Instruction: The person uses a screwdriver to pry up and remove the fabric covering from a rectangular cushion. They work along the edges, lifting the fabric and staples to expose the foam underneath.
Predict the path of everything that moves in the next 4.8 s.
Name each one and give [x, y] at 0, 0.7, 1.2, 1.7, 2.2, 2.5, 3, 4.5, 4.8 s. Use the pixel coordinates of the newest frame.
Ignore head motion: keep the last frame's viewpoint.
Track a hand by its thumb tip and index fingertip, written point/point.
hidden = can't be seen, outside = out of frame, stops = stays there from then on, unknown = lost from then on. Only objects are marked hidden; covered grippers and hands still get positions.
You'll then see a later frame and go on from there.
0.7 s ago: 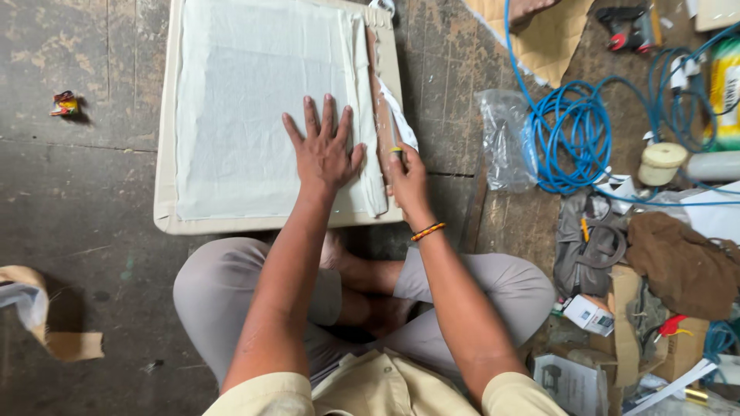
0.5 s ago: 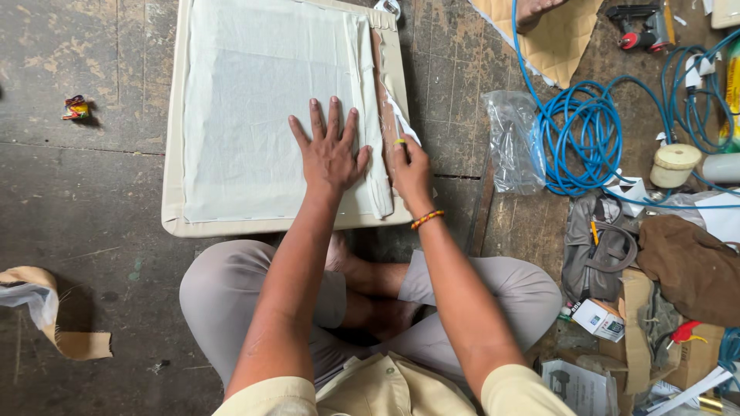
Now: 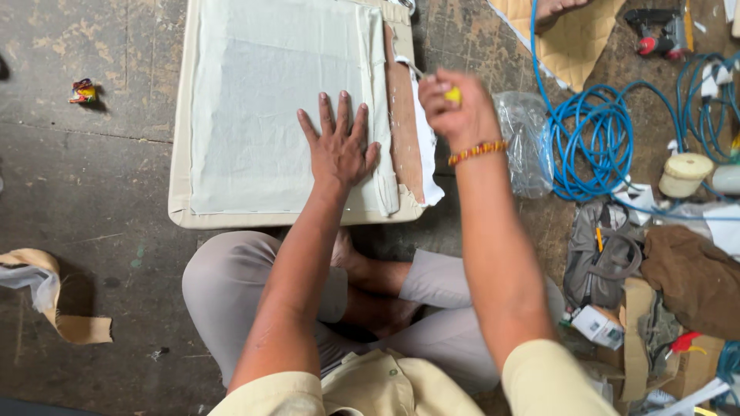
cream rectangular cushion: [298, 106] [297, 108] [297, 107] [296, 100] [297, 100] [297, 102] [299, 102] [178, 109] [144, 108]
yellow and black screwdriver: [435, 83] [402, 114] [430, 56] [405, 96] [410, 91] [406, 86] [408, 120] [419, 100] [346, 76]
left hand: [375, 144]/[362, 104] [377, 143]/[363, 104] [377, 145]/[363, 105] [378, 145]/[365, 105] [378, 145]/[365, 106] [377, 145]/[364, 107] [376, 145]/[361, 105] [39, 231]/[98, 196] outside/[16, 215]
right hand: [425, 78]/[424, 85] [408, 100]/[416, 78] [420, 48]/[419, 57] [400, 100]/[404, 85] [404, 95]/[410, 78] [406, 69]/[409, 61] [406, 122]/[408, 117] [391, 103]/[399, 109] [329, 73]/[328, 80]

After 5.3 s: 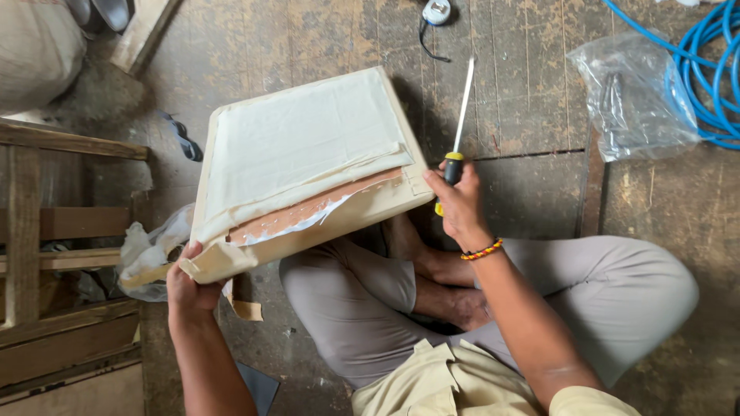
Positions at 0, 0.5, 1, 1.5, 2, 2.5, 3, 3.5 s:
cream rectangular cushion: [308, 169] [315, 143] [286, 73] [328, 102] [338, 95] [338, 89] [361, 91] [366, 93]
yellow and black screwdriver: [456, 150] [487, 91] [502, 133] [490, 161] [489, 162] [489, 149] [512, 202] [512, 202]
left hand: [192, 245]/[212, 232] [126, 229]/[158, 179] [132, 101]/[169, 115] [256, 173]/[263, 170] [274, 179]/[298, 163] [272, 141]/[275, 107] [329, 160]/[324, 149] [321, 175]/[314, 152]
right hand: [425, 172]/[442, 162] [463, 96]/[461, 99] [480, 136]/[492, 140] [476, 170]/[493, 166] [480, 172]/[494, 165] [480, 143]/[495, 130] [465, 119]/[461, 100] [372, 214]/[387, 178]

